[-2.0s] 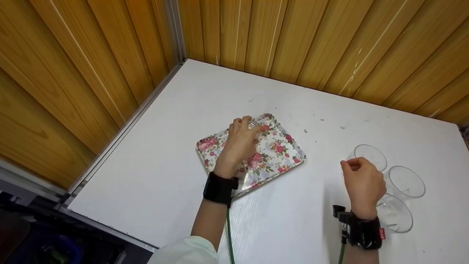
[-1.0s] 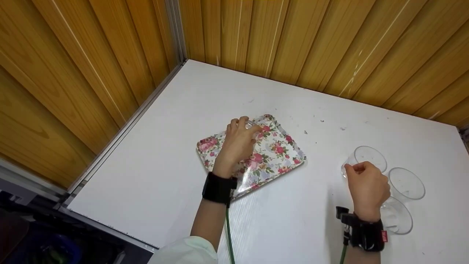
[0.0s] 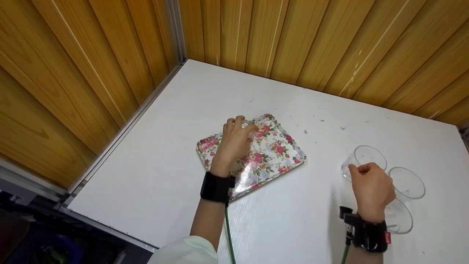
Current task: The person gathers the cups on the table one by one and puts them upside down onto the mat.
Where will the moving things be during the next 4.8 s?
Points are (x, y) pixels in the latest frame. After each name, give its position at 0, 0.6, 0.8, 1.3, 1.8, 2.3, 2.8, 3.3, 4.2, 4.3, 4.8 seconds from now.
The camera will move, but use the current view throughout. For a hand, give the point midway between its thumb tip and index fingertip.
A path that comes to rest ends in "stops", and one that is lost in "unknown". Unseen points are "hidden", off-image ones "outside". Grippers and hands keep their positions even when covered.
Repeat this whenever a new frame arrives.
clear faceted glass cup: (242, 134) (240, 134) (240, 134) (238, 134) (235, 135) (233, 135) (232, 135) (230, 135) stops
left hand: (258, 137) (257, 138) (257, 138) (255, 136) (254, 136) (251, 136) (249, 136) (247, 136) (244, 137) stops
right hand: (359, 171) (361, 174) (363, 175) (364, 177) (365, 178) (368, 181) (370, 183) (372, 185) (384, 196) stops

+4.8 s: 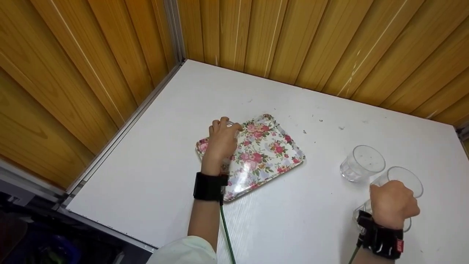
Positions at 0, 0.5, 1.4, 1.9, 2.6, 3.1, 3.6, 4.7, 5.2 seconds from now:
clear faceted glass cup: (383, 213) (383, 213) (383, 213) (384, 214) (382, 213) (376, 207) (370, 197) (361, 186) (354, 185)
left hand: (242, 136) (241, 136) (240, 135) (239, 136) (242, 129) (248, 126) (253, 127) unknown
right hand: (386, 194) (383, 198) (384, 200) (388, 201) (398, 207) (396, 202) (389, 191) (379, 182) (372, 180)

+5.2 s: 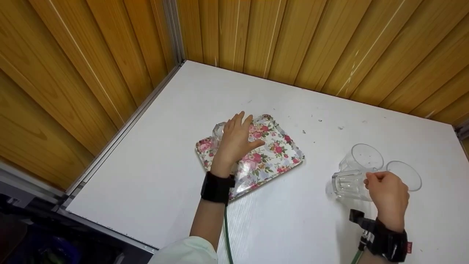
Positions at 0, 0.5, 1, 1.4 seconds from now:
clear faceted glass cup: (354, 185) (347, 182) (345, 180) (343, 178)
left hand: (261, 131) (264, 132) (268, 134) (271, 136)
right hand: (371, 180) (364, 176) (363, 174) (362, 173)

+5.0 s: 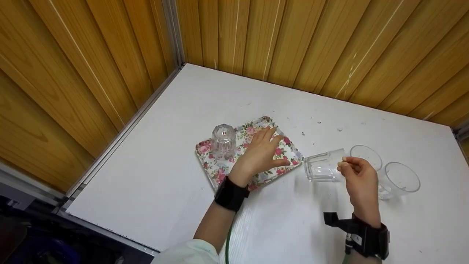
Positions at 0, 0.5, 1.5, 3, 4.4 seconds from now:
clear faceted glass cup: (325, 166) (323, 165) (320, 163) (315, 160) (311, 158)
right hand: (348, 163) (346, 163) (341, 161) (337, 160) (333, 158)

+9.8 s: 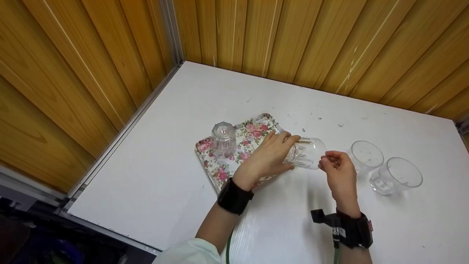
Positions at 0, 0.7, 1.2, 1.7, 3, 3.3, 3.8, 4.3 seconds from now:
right hand: (328, 158) (328, 158) (327, 158) (326, 159) (322, 158) (321, 158) stops

